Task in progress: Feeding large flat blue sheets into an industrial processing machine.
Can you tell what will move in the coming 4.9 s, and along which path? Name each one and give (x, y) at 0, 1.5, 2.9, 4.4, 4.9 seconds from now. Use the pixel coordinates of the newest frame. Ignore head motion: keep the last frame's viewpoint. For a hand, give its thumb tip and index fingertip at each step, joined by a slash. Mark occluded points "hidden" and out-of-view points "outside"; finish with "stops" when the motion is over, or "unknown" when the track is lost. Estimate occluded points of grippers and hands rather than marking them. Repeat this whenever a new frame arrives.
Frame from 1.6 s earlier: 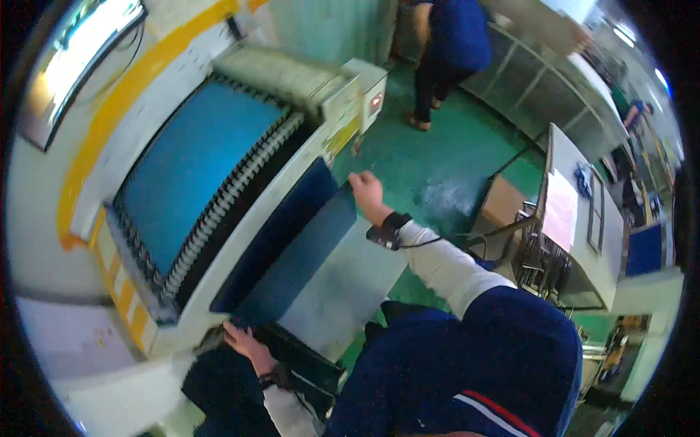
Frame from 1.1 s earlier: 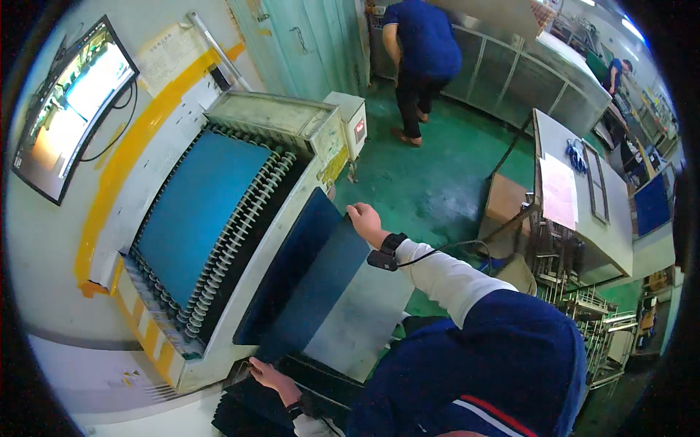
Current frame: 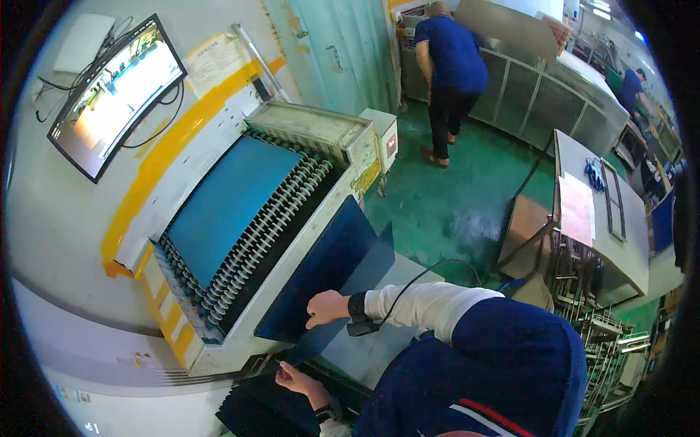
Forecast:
large flat blue sheet: (352, 291) (361, 290) (373, 289) (330, 298) (348, 296)
left hand: (282, 364)/(281, 369) (293, 371)/(283, 370) (300, 382)/(288, 379) (289, 361)/(286, 364) (283, 354)/(283, 358)
right hand: (310, 326)/(323, 316) (314, 335)/(323, 328) (326, 344)/(332, 337) (313, 303)/(310, 298) (573, 206)/(558, 246)

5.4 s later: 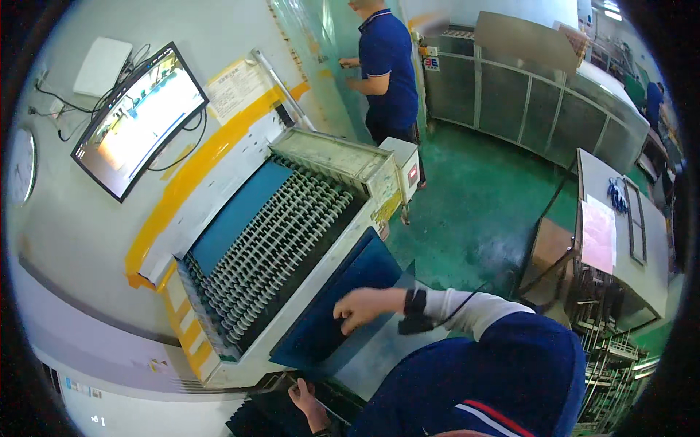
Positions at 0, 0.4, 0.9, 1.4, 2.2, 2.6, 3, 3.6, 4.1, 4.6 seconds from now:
large flat blue sheet: (363, 333) (345, 310) (358, 320) (349, 325) (271, 257) (278, 277) (275, 247) (273, 244) (257, 242) (257, 242)
large flat blue sheet: hidden hidden hidden hidden hidden (336, 321) (336, 321) (336, 321) (336, 321) (337, 306)
left hand: (298, 379)/(299, 383) (302, 387)/(305, 392) (305, 388)/(305, 390) (306, 387)/(307, 389) (344, 399)/(350, 398) (350, 410)/(357, 410) (361, 417)/(367, 417) (336, 401)/(340, 402) (292, 372)/(287, 371) (286, 361)/(273, 364)
right hand: (348, 326)/(342, 317) (362, 343)/(361, 340) (362, 339)/(358, 337) (363, 337)/(359, 336) (347, 263)/(338, 253) (321, 274)/(320, 275) (307, 261)/(309, 265) (299, 260)/(299, 268) (339, 271)/(339, 277) (383, 248)/(383, 237)

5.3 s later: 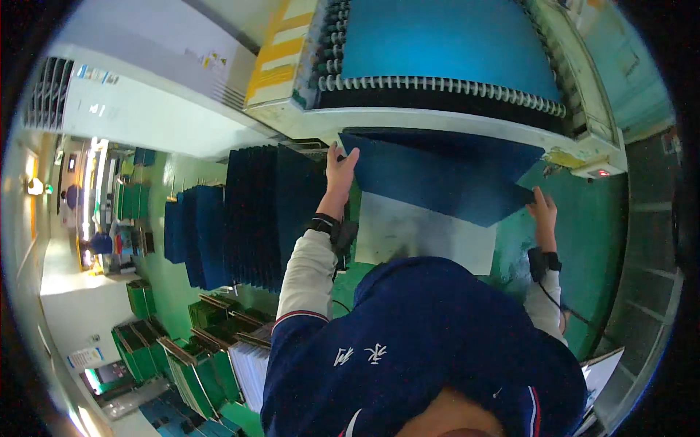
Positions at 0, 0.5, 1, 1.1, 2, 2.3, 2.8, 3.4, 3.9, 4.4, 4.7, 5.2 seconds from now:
large flat blue sheet: (437, 184) (430, 191) (427, 198) (426, 196) (428, 201) (419, 207) (433, 220) (458, 232) (449, 228) (453, 231) (499, 127) (458, 137)
large flat blue sheet: hidden hidden hidden hidden (468, 192) (449, 196) (451, 191) (451, 169) (429, 183) stops
left hand: (355, 151)/(335, 144) (354, 149)/(336, 141) (336, 153)/(334, 156) (335, 152)/(336, 156) (332, 151)/(331, 155) (330, 154)/(330, 157) (322, 157)/(324, 162) (343, 136)/(338, 134) (346, 160)/(344, 153) (341, 221)/(344, 223) (349, 230)/(347, 235) (346, 231)/(350, 233)
right hand: (538, 188)/(535, 194) (537, 204)/(535, 211) (537, 209)/(535, 214) (538, 202)/(536, 206) (528, 222)/(528, 225) (486, 228)/(496, 218) (447, 221)/(447, 218) (462, 237)/(463, 233) (460, 231)/(463, 227) (485, 238)/(493, 230) (540, 227)/(541, 216) (476, 200)/(471, 200)

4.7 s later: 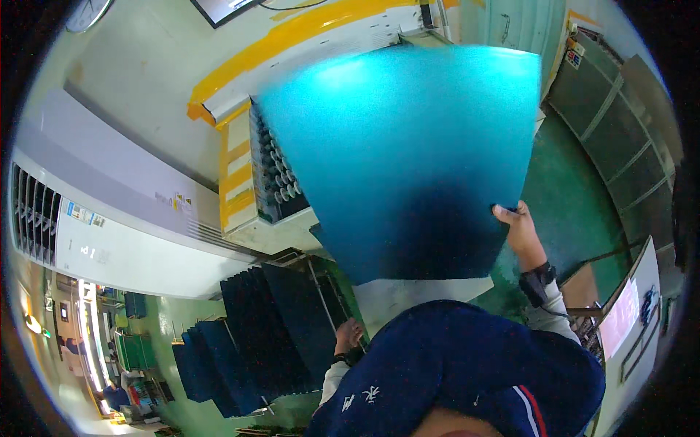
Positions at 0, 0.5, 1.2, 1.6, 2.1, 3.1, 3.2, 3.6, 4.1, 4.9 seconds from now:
large flat blue sheet: (410, 164) (392, 192) (387, 150) (379, 153) (377, 148) (382, 135) (382, 136) (388, 132) (395, 124) (408, 118)
left hand: (350, 320)/(350, 325) (348, 322)/(352, 323) (348, 332)/(351, 335) (349, 336)/(353, 337) (351, 336)/(354, 336) (353, 336)/(355, 337) (352, 337)/(356, 338) (353, 334)/(354, 338) (349, 334)/(351, 335) (310, 273)/(305, 267)
right hand: (489, 211)/(484, 202) (431, 230)/(428, 232) (399, 192)/(398, 196) (396, 194)/(397, 196) (398, 191)/(399, 192) (394, 188)/(393, 190) (392, 188)/(392, 190) (389, 187)/(388, 190) (385, 185)/(382, 190) (458, 186)/(460, 186)

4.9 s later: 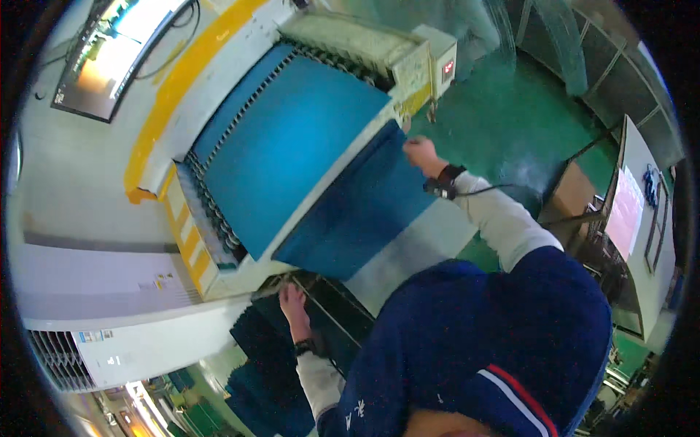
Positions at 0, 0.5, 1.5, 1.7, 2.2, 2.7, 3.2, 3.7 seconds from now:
large flat blue sheet: (355, 208) (354, 207) (376, 232) (374, 238) (389, 241) stops
left hand: (293, 288)/(289, 283) (288, 266)/(273, 264) (294, 282)/(295, 280) (298, 287)/(300, 285) (306, 301)/(312, 296) (303, 296)/(305, 292) stops
right hand: (402, 147)/(404, 146) (401, 147)/(407, 130) (412, 181)/(420, 170) (397, 222)/(398, 210) (402, 236)/(400, 233) stops

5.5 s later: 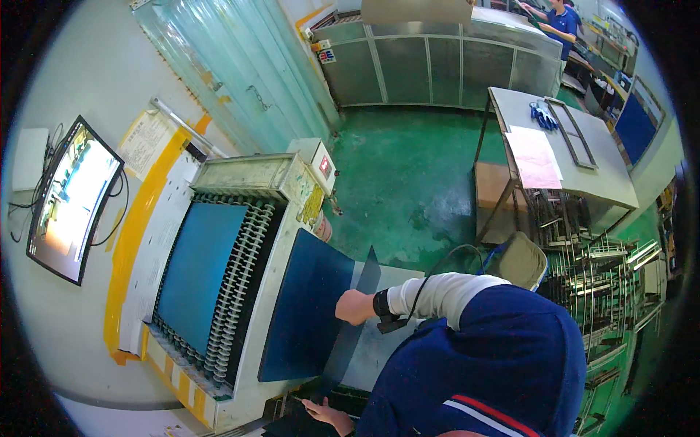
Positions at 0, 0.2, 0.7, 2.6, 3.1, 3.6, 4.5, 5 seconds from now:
left hand: (303, 401)/(303, 400) (302, 402)/(303, 400) (300, 400)/(300, 399) (299, 399)/(301, 398) (300, 400)/(303, 399) (301, 401)/(301, 399) (305, 402)/(306, 398) (318, 407)/(320, 401)

